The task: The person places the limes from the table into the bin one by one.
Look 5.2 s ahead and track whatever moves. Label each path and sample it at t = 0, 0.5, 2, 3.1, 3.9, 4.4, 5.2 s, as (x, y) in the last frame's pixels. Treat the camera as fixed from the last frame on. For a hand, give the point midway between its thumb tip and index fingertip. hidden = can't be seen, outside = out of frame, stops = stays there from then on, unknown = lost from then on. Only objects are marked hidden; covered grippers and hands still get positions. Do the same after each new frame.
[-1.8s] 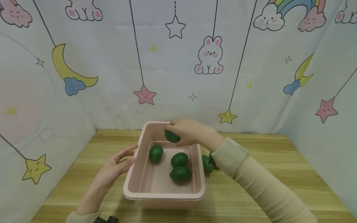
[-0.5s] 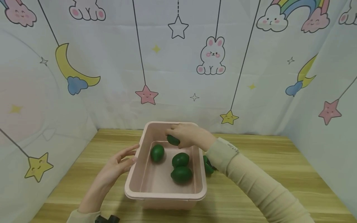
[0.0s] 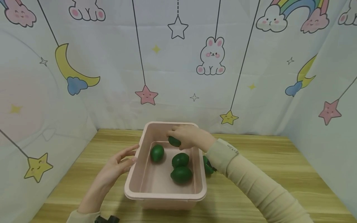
green lime: (175, 141) (177, 141) (178, 151) stops
right hand: (171, 143) (173, 143) (177, 141) (181, 142) (187, 145) (192, 147) (200, 150)

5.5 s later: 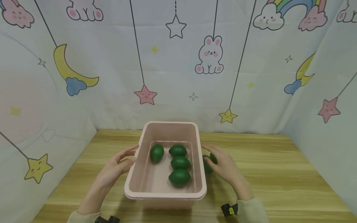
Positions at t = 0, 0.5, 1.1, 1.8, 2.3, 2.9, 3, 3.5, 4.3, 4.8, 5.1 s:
green lime: (207, 165) (207, 165) (207, 163) (206, 166) (206, 167) (207, 165) (207, 164) (209, 162) (214, 155) (213, 152) (212, 148)
right hand: (200, 152) (199, 157) (198, 160) (197, 164) (197, 166) (199, 163) (199, 163) (201, 160) (206, 154) (205, 150) (203, 147)

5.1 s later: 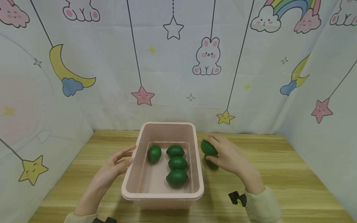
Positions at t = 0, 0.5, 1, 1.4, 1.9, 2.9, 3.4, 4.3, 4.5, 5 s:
green lime: (209, 148) (205, 146) (200, 143) (195, 142) (190, 140) (178, 140) (170, 141) (161, 151) (159, 154) (158, 168)
right hand: (201, 147) (197, 144) (192, 142) (189, 141) (183, 141) (171, 141) (164, 142) (155, 150) (154, 151) (151, 151)

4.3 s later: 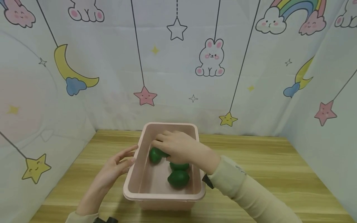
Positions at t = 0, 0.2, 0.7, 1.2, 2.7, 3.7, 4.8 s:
green lime: (163, 151) (161, 154) (162, 168) stops
right hand: (157, 151) (156, 152) (153, 151) (158, 151) (179, 149) (189, 147) (197, 148)

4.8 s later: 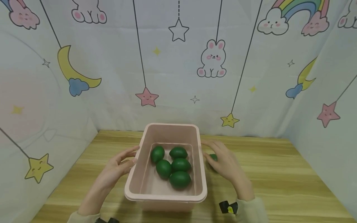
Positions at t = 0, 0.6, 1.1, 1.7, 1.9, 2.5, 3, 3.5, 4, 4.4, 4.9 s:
right hand: (198, 148) (200, 148) (204, 151) (204, 155) (205, 156) (206, 158) unknown

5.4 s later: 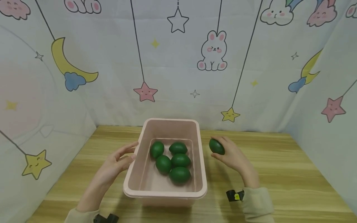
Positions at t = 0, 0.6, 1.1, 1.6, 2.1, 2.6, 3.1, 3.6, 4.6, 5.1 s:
green lime: (216, 147) (216, 142) (212, 139) (204, 138) (199, 136) (191, 137) (180, 140) (171, 148) (159, 158) (158, 160)
right hand: (207, 144) (206, 140) (202, 138) (195, 138) (189, 137) (180, 138) (172, 144) (162, 150) (154, 161) (153, 162)

